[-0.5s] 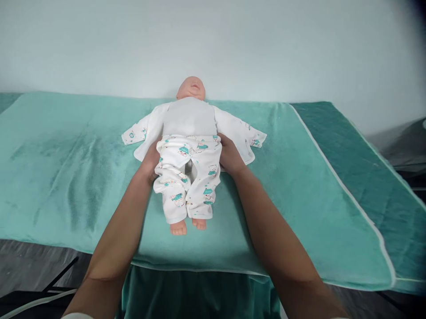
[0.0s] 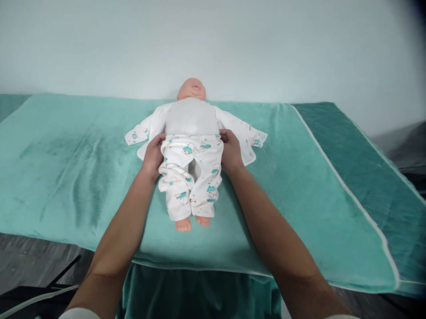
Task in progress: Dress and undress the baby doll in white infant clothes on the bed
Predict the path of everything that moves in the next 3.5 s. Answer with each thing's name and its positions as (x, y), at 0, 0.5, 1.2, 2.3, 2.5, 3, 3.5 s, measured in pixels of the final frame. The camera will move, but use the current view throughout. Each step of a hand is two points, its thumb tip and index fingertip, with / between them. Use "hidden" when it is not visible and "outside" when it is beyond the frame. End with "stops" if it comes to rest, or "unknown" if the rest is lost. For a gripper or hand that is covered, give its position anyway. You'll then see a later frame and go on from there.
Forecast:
white patterned baby pants: (192, 172) (191, 175) (190, 172) (191, 161) stops
left hand: (173, 139)/(171, 138) (173, 148)/(169, 145) (172, 139)/(169, 139) (174, 106)/(170, 110) (176, 110)/(173, 111) (174, 109)/(173, 109) (170, 127)/(172, 112)
right hand: (211, 138)/(212, 135) (212, 146)/(217, 138) (210, 137)/(217, 137) (204, 108)/(210, 111) (202, 107)/(207, 113) (203, 106)/(209, 111) (208, 122)/(202, 116)

